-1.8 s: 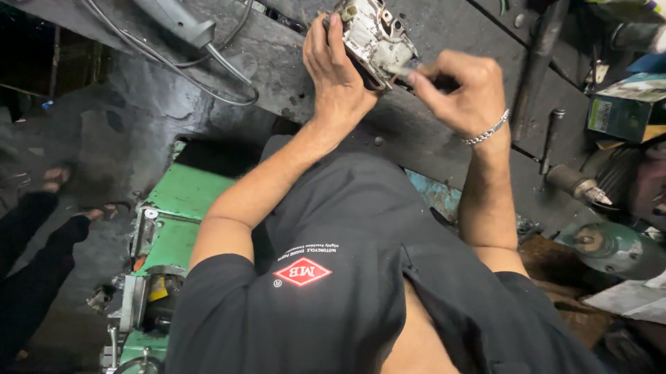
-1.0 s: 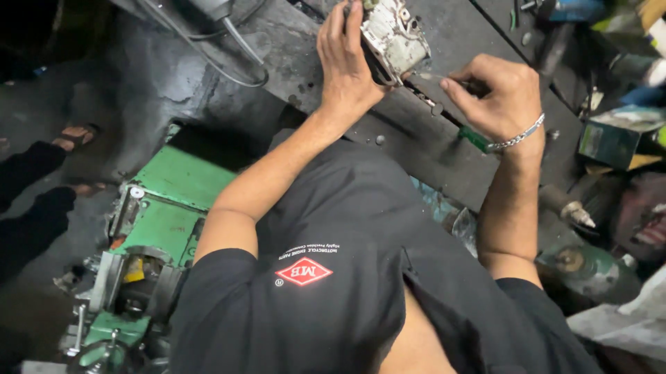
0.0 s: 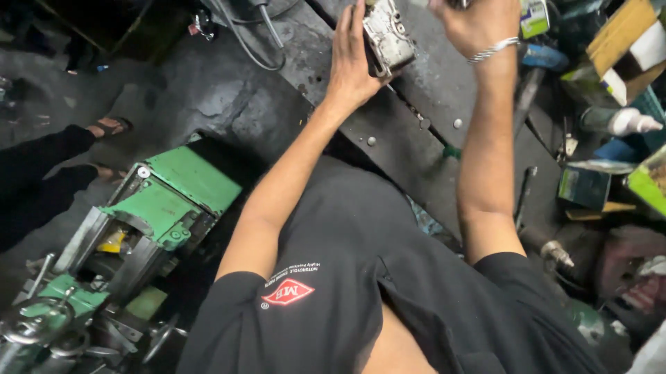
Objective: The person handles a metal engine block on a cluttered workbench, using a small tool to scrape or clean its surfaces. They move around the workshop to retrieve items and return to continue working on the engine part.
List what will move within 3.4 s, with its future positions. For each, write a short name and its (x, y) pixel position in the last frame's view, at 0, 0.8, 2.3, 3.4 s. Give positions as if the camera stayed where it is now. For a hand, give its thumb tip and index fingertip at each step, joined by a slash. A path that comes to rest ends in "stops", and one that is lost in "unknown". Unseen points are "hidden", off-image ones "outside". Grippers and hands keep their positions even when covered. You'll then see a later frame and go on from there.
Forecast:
small scraper knife with dark handle: (411, 29) outside (407, 11) (404, 17)
left hand: (395, 71)/(356, 6) (388, 74)/(355, 7) (380, 65)/(349, 5) (392, 63)/(345, 9)

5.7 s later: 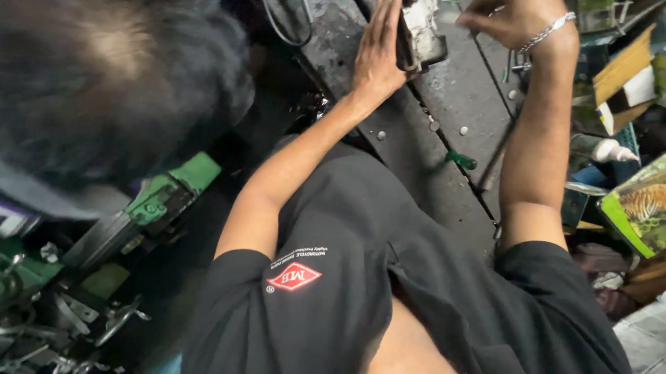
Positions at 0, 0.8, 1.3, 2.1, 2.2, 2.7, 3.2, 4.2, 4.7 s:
silver metal engine cylinder head: (421, 33) (421, 30) (421, 29) (420, 29) (421, 29) (420, 31) (417, 30) (423, 20) (416, 64)
small scraper knife with dark handle: (463, 18) outside (450, 3) outside (456, 19) (459, 1) (450, 21) (472, 61) (456, 102)
left hand: (418, 58)/outside (419, 67)/outside (417, 58)/outside (405, 58)/outside (403, 60)/outside (410, 51)/outside (401, 67)/outside (424, 66)/outside (389, 103)/(410, 11)
right hand: (469, 19)/(479, 12) (451, 8)/(462, 6) (447, 12)/(460, 8) (460, 11)/(473, 4) (455, 15)/(467, 9) (454, 13)/(464, 13) (442, 19)/(455, 19) (474, 59)/(468, 62) (452, 97)/(462, 95)

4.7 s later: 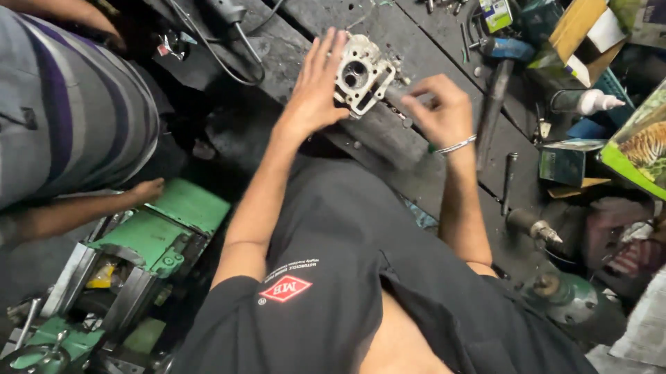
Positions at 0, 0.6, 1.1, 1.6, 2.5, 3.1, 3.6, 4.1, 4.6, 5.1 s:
silver metal engine cylinder head: (363, 75) (359, 74) (361, 74) (360, 76) (366, 75) (365, 67) (363, 53) (365, 52) (368, 49) (342, 31)
small scraper knife with dark handle: (411, 101) (389, 78) (406, 41) (390, 76) (416, 65) (457, 43) (406, 83) (401, 77) (429, 61) (409, 89)
left hand: (351, 116)/(340, 30) (368, 120)/(329, 52) (370, 122)/(328, 53) (372, 115)/(329, 53) (322, 75)/outside (373, 117)/(333, 57) (344, 96)/(327, 27) (347, 91)/(332, 26) (355, 50)/(327, 23) (347, 30)/outside
right hand: (406, 97)/(415, 93) (385, 90)/(388, 78) (391, 54)/(399, 44) (387, 88)/(390, 76) (402, 74)/(409, 66) (461, 52)/(471, 36) (398, 84)/(398, 72) (402, 83)/(402, 72) (425, 61)/(429, 44) (404, 91)/(401, 84)

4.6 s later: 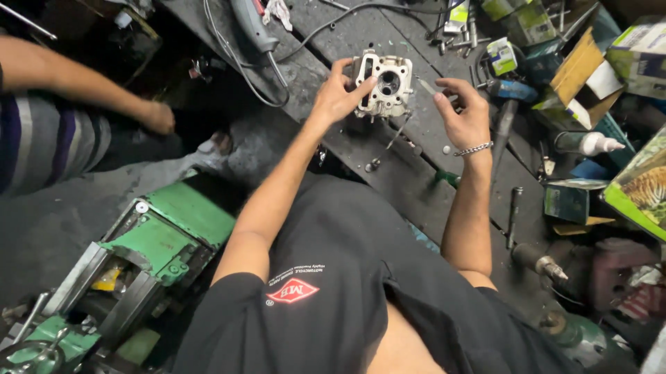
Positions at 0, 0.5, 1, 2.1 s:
silver metal engine cylinder head: (384, 84) (362, 66) (350, 75) (359, 69)
small scraper knife with dark handle: (439, 97) (420, 121) (378, 107) (392, 75)
left hand: (372, 84)/(349, 60) (367, 66)/(338, 3) (345, 39)/(339, 28) (374, 30)/(371, 25)
right hand: (436, 96)/(439, 82) (415, 122)/(413, 116) (377, 109)/(380, 103) (394, 78)/(395, 73)

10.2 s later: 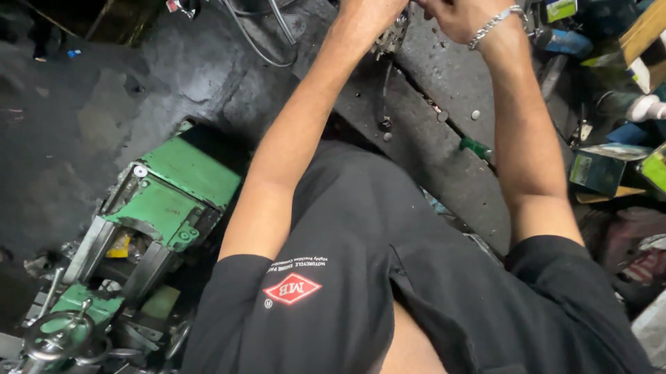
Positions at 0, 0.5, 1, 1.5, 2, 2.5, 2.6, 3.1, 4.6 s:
silver metal engine cylinder head: hidden hidden (388, 27) (420, 68) (470, 72) (465, 59) (463, 58) (459, 62) (459, 62)
small scraper knife with dark handle: hidden hidden (427, 39) (453, 126) (493, 143) (531, 160) (522, 146) (383, 85) hidden

